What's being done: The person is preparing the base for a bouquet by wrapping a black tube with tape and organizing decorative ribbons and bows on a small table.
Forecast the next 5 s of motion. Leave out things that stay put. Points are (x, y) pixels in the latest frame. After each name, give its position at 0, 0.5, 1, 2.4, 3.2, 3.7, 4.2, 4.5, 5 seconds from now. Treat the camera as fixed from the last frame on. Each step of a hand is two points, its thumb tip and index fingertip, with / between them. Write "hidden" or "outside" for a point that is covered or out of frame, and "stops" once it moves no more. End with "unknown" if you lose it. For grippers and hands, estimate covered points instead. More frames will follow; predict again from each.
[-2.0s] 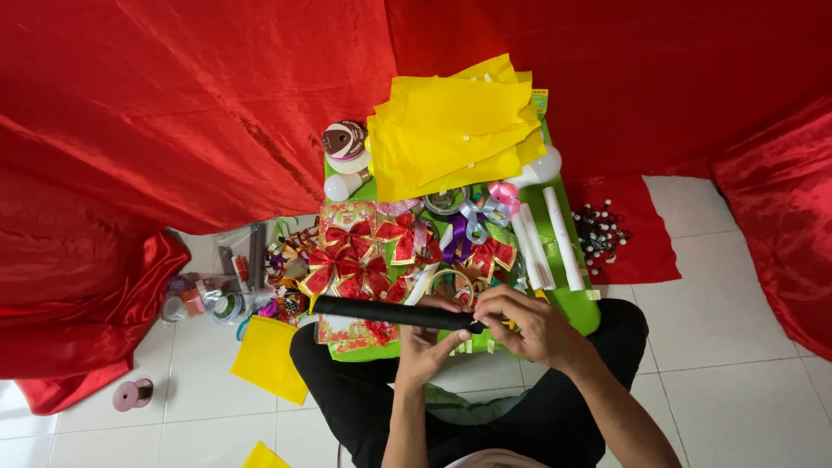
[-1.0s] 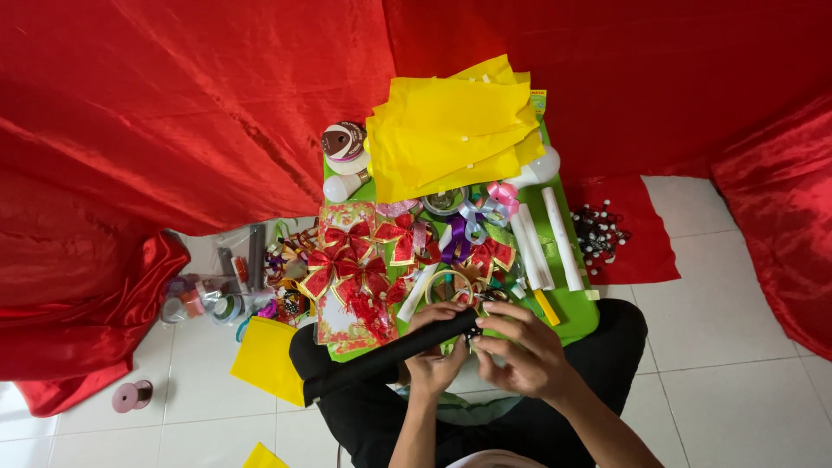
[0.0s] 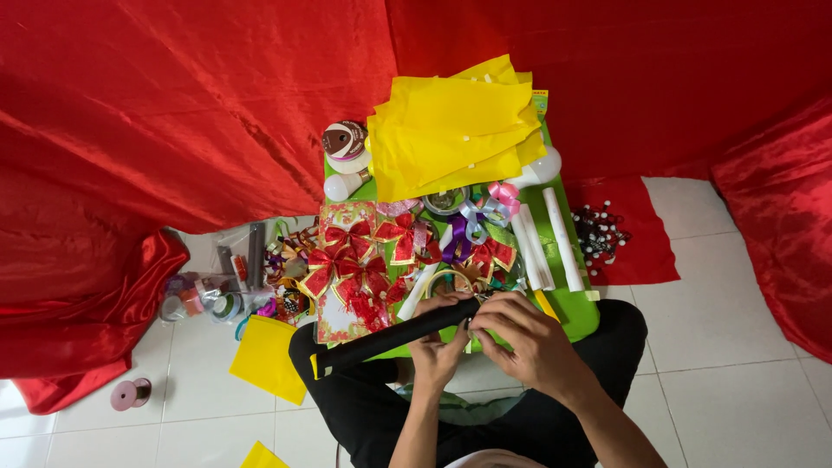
black tube with yellow end: (395, 335) (396, 335) (381, 328) (392, 322) (395, 330) (398, 318) (398, 311) (400, 307) (401, 304)
left hand: (473, 323)/(454, 303) (473, 323)/(455, 301) (457, 318)/(436, 295) (468, 327)/(449, 306) (473, 338)/(462, 315) (465, 325)/(445, 309) (472, 323)/(452, 302) (469, 314)/(463, 303) (475, 311)/(465, 304)
right hand: (479, 337)/(475, 327) (477, 333)/(477, 323) (484, 363)/(489, 355) (481, 338)/(484, 310) (480, 331)/(485, 320) (474, 329)/(479, 323) (478, 321)/(489, 308) (479, 315)/(487, 306) (477, 319)/(477, 303)

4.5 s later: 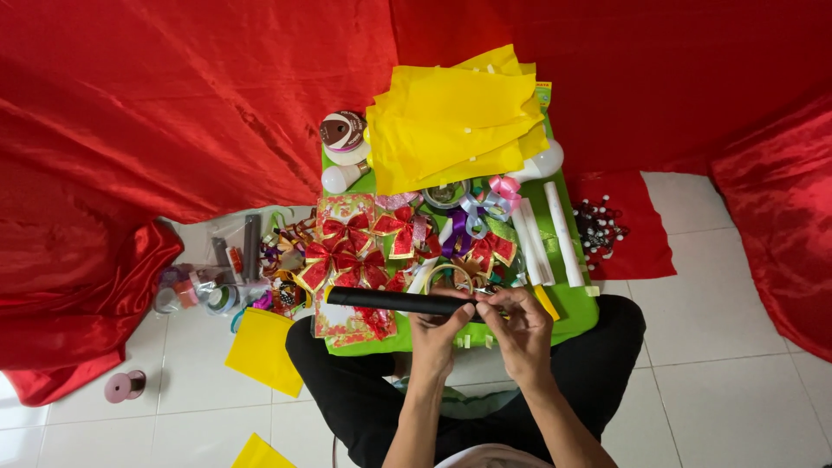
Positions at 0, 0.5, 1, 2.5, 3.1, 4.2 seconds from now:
left hand: (470, 309)/(464, 298) (476, 306)/(466, 299) (484, 306)/(473, 294) (454, 301)/(449, 290) (476, 310)/(466, 299) (490, 326)/(472, 298)
right hand: (481, 311)/(489, 302) (479, 314)/(479, 299) (481, 303)/(481, 298) (475, 358)/(475, 351) (480, 312)/(483, 315) (484, 306)/(482, 306)

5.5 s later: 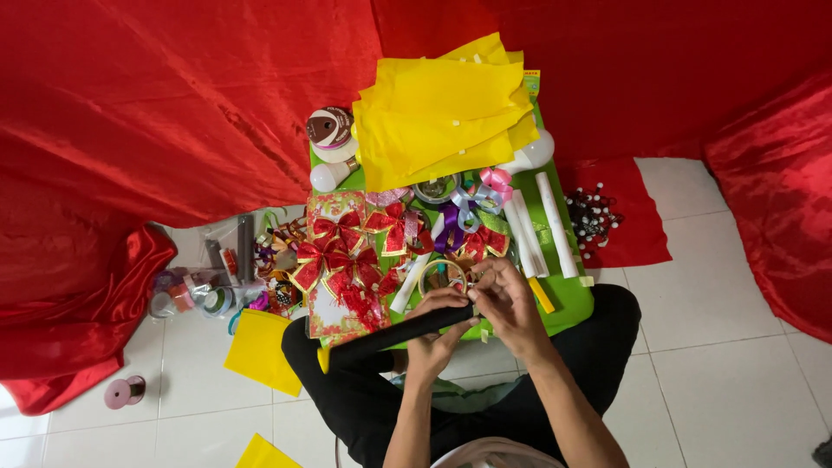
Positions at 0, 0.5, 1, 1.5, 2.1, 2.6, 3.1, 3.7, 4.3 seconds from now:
black tube with yellow end: (397, 334) (397, 328) (398, 346) (399, 357) (393, 323) (395, 334) (393, 325) (392, 315) (388, 315)
small piece of masking tape: (471, 291) (474, 310) (476, 308) (473, 310) (469, 313) hidden hidden (465, 300) (464, 302)
left hand: (482, 321)/(465, 308) (477, 323)/(459, 304) (480, 326)/(466, 313) (481, 330)/(467, 317) (474, 327)/(454, 304) (471, 321)/(459, 304) (471, 313)/(456, 301) (471, 316)/(455, 291) (461, 316)/(449, 294)
right hand: (472, 294)/(473, 273) (492, 312)/(481, 306) (479, 319)/(482, 326) (473, 311)/(475, 321) (474, 324)/(476, 328) (472, 305)/(472, 315) (464, 294)/(459, 303) (469, 303)/(463, 311) (472, 313)/(465, 304)

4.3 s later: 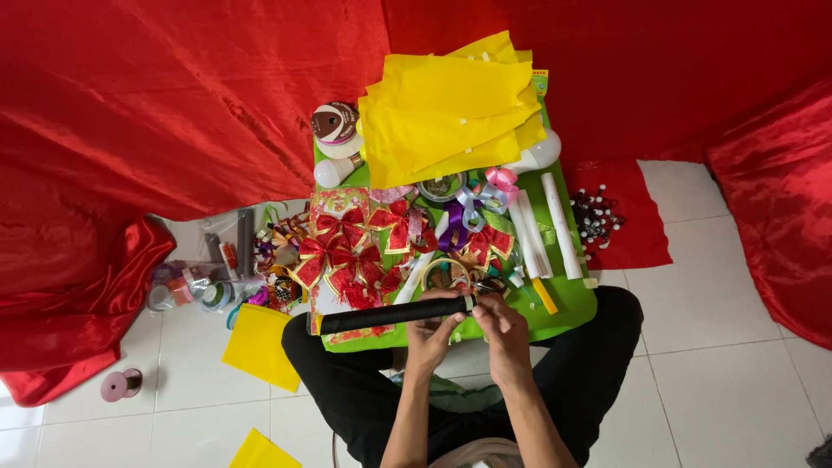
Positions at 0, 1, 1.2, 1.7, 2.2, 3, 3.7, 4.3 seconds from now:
black tube with yellow end: (393, 313) (403, 307) (403, 307) (404, 308) (414, 319) (407, 313) (398, 304) (405, 312)
left hand: (466, 316)/(455, 295) (477, 310)/(468, 288) (477, 312)/(468, 290) (475, 311)/(468, 289) (481, 314)/(477, 298) (472, 312)/(468, 296) (465, 313)/(457, 291) (474, 313)/(469, 294)
right hand: (477, 313)/(471, 305) (476, 305)/(473, 309) (478, 304)/(476, 314) (479, 304)/(478, 315) (484, 298)/(482, 310) (498, 291)/(486, 297) (475, 307)/(471, 309) (482, 299)/(481, 309)

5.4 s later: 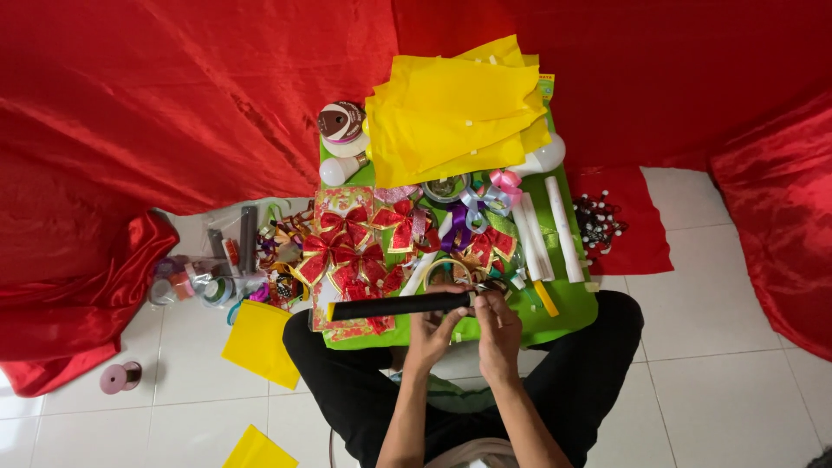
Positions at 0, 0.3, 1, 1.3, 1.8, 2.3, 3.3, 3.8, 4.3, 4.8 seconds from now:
black tube with yellow end: (400, 306) (396, 299) (399, 281) (410, 277) (416, 280) (407, 284) (401, 284) (418, 263) (392, 239) (375, 211)
pink ribbon: (506, 182) (506, 182) (506, 182) (506, 182) (506, 182) (506, 182) (529, 189) (478, 250) (481, 220) (552, 170)
left hand: (466, 309)/(463, 292) (461, 305)/(458, 286) (408, 281)/(412, 270) (397, 276)/(406, 250) (389, 257)/(407, 232) (386, 251)/(398, 246) (390, 246)/(402, 246) (460, 256)/(453, 241) (430, 220)/(422, 202) (416, 211)/(411, 192)
right hand: (479, 297)/(472, 306) (464, 299)/(466, 299) (452, 314)/(465, 291) (465, 314)/(462, 305) (459, 322)/(451, 311) (462, 309)/(454, 292) (542, 192)/(539, 192) (480, 247)/(469, 243) (546, 224)/(536, 218) (717, 150)/(724, 131)

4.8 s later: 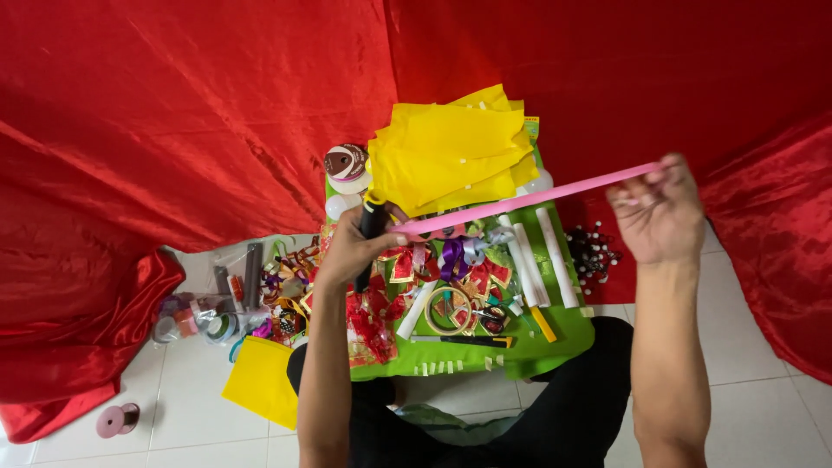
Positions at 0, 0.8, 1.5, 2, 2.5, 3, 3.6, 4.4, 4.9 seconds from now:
black tube with yellow end: (369, 241) (339, 221) (388, 284) (422, 315) (416, 300) (420, 297) (413, 307) (421, 303) (385, 292)
pink ribbon: (526, 200) (568, 201) (522, 244) (497, 267) (480, 281) (474, 287) (478, 288) (476, 280) (509, 253)
left hand: (407, 240)/(402, 222) (363, 207)/(356, 208) (391, 245)/(405, 242) (428, 268)/(446, 267) (439, 286)/(445, 268) (441, 287)/(447, 270) (454, 288)/(447, 260) (449, 286)/(445, 259) (391, 265)/(398, 244)
right hand: (669, 180)/(672, 163) (831, 198)/(830, 163) (526, 232)/(537, 231) (477, 259)/(479, 265) (463, 288)/(462, 276) (467, 280)/(462, 271) (467, 283)/(475, 271) (467, 273)/(465, 253) (509, 236)/(507, 225)

